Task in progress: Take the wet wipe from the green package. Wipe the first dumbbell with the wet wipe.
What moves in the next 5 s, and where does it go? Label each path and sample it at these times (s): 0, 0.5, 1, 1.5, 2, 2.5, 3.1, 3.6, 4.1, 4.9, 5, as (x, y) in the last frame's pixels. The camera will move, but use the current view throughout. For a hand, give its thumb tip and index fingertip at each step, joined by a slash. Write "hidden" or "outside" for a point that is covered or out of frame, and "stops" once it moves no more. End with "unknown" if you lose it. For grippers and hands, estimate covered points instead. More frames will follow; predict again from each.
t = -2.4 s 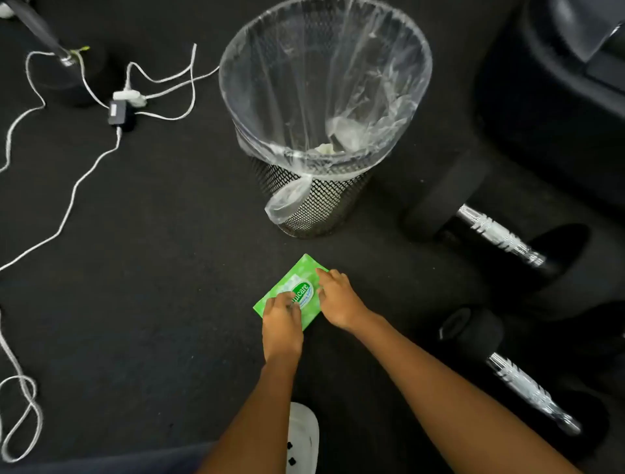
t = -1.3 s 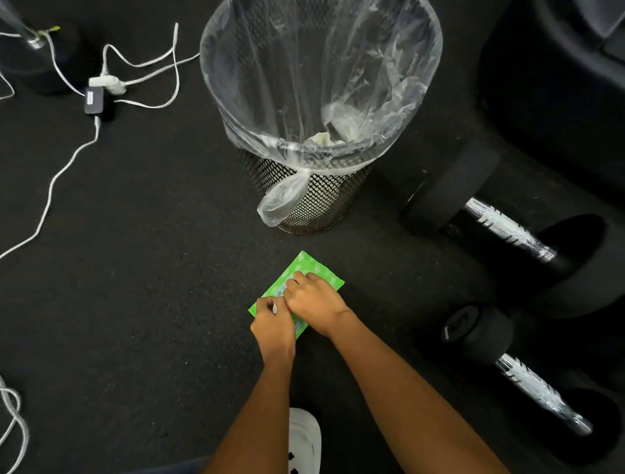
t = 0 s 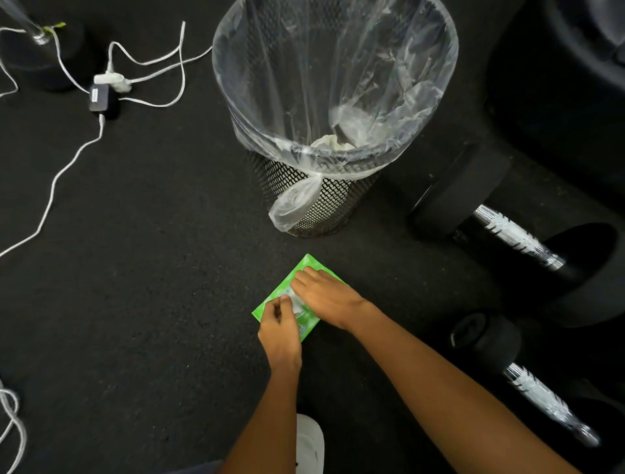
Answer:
green wet wipe package: (301, 299) (300, 300) (302, 303) (303, 301) (304, 301) (304, 301) (305, 301) (318, 306) stops
white wet wipe: hidden hidden hidden (309, 292) (312, 293) (309, 290) (320, 290) (354, 274) (443, 265) (578, 269) (569, 265)
left hand: (283, 295)/(291, 298) (283, 297)/(290, 297) (313, 298)/(298, 291) (322, 316)/(294, 286) (319, 315)/(296, 283) (317, 315)/(295, 282) (320, 317)/(291, 284) (328, 279)/(335, 274) (439, 262)/(437, 258) (562, 286)/(578, 234) (548, 278)/(570, 239)
right hand: (304, 289)/(290, 280) (303, 294)/(294, 292) (310, 294)/(310, 293) (313, 287)/(308, 285) (313, 291)/(309, 284) (312, 291)/(310, 295) (323, 280)/(324, 279) (358, 268)/(364, 246) (457, 260)/(467, 235) (587, 279)/(605, 253) (569, 282)/(595, 250)

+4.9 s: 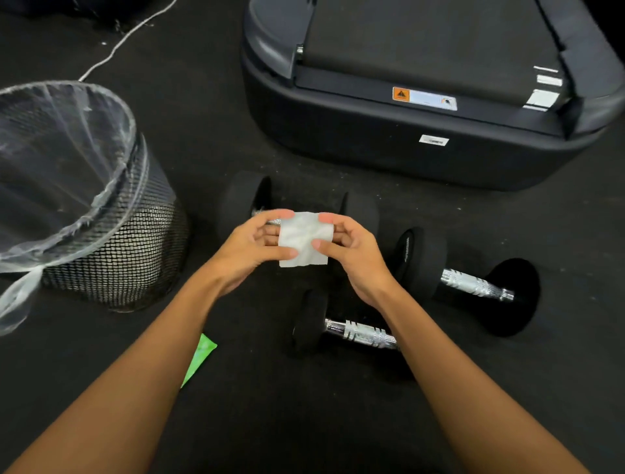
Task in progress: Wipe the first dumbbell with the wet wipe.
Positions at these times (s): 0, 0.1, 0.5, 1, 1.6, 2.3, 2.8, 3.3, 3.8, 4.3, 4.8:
white wet wipe: (305, 238) (302, 238) (294, 228) (307, 202) (275, 211) (267, 219) (267, 218) (268, 218) (273, 220) stops
left hand: (297, 256)/(295, 215) (294, 254)/(295, 220) (283, 234)/(275, 223) (263, 190)/(262, 181) (253, 183)/(255, 169) stops
right hand: (312, 243)/(316, 220) (308, 250)/(312, 221) (303, 228)/(303, 220) (317, 198)/(311, 201) (269, 226)/(270, 206) (276, 228)/(271, 208) (276, 225)/(269, 211) (275, 224)/(268, 211) (278, 221)/(269, 208) stops

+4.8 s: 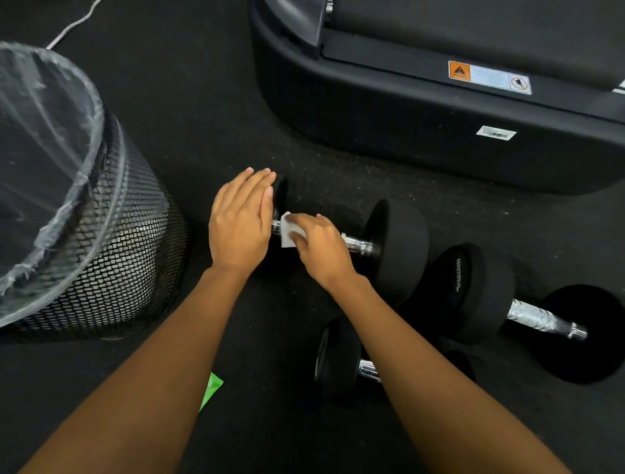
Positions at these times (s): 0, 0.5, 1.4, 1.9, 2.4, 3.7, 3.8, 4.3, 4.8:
white wet wipe: (291, 231) (282, 228) (306, 232) (301, 235) (303, 233) (303, 233) (305, 234) (301, 234) (297, 234)
right hand: (294, 231)/(287, 212) (291, 249)/(284, 224) (314, 233)/(310, 225) (307, 229)/(304, 215) (305, 240)/(303, 219) (309, 241)/(305, 222) (307, 236)/(307, 220) (301, 243)/(300, 222) (305, 255)/(297, 233)

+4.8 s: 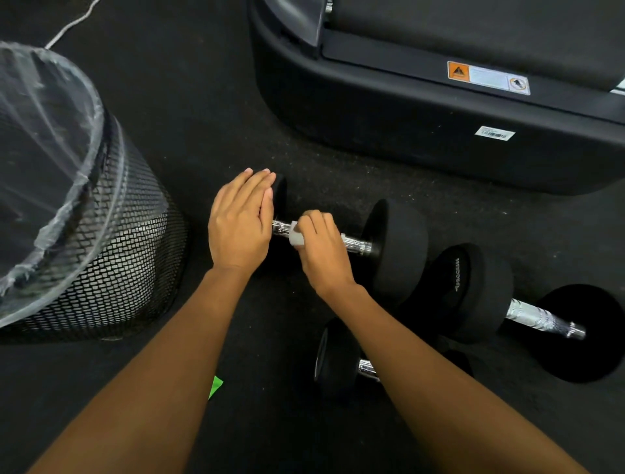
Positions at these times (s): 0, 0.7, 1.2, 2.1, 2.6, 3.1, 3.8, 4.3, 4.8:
white wet wipe: (297, 235) (301, 234) (297, 233) (297, 235) (282, 231) (281, 232) (304, 236) (300, 236) (291, 234)
right hand: (304, 255)/(297, 233) (306, 242)/(304, 224) (303, 239)/(297, 222) (301, 231)/(296, 221) (291, 247)/(282, 222) (287, 241)/(281, 225) (303, 238)/(303, 219) (304, 245)/(301, 224) (302, 252)/(293, 231)

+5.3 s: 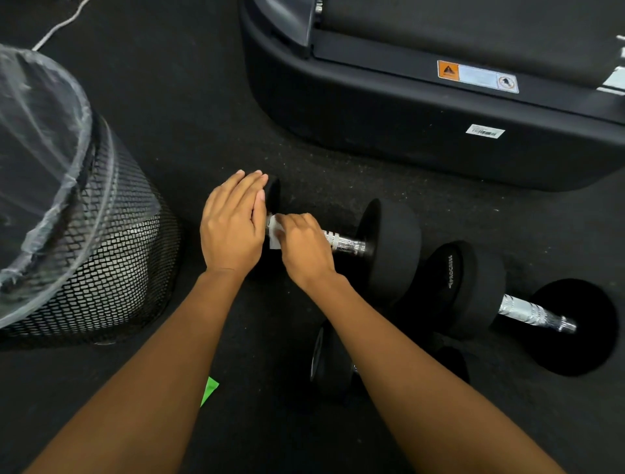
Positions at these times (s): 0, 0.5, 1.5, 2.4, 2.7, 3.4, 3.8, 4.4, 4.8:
white wet wipe: (276, 233) (274, 230) (296, 233) (290, 236) (272, 231) (299, 237) (279, 234) (273, 232) (301, 238)
right hand: (283, 237)/(277, 217) (286, 254)/(278, 229) (300, 218)/(303, 226) (300, 251)/(291, 229) (282, 251)/(275, 225) (306, 235)/(303, 219) (289, 228)/(286, 230) (285, 253)/(275, 228) (311, 250)/(312, 234)

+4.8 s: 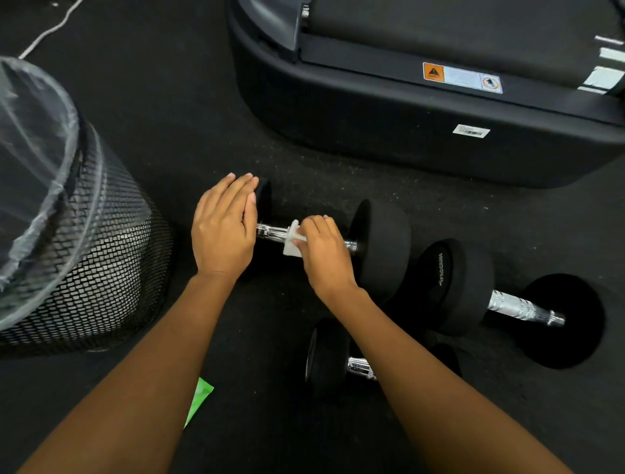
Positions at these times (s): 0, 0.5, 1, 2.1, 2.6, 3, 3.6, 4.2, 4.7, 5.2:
white wet wipe: (293, 239) (306, 247) (315, 245) (335, 249) (340, 251) (345, 249) (338, 249) (349, 254) (348, 252) (342, 251)
left hand: (246, 192)/(249, 175) (291, 247)/(307, 221) (307, 247)/(310, 222) (333, 245)/(334, 233) (338, 240)/(338, 230) (344, 241)/(346, 235) (338, 255)/(340, 234) (340, 259)/(348, 240) (349, 243)/(348, 234) (342, 243)/(344, 232)
right hand: (303, 252)/(303, 236) (315, 252)/(307, 225) (380, 216)/(383, 197) (385, 218)/(386, 199) (386, 220)/(386, 199) (386, 221)/(386, 201) stops

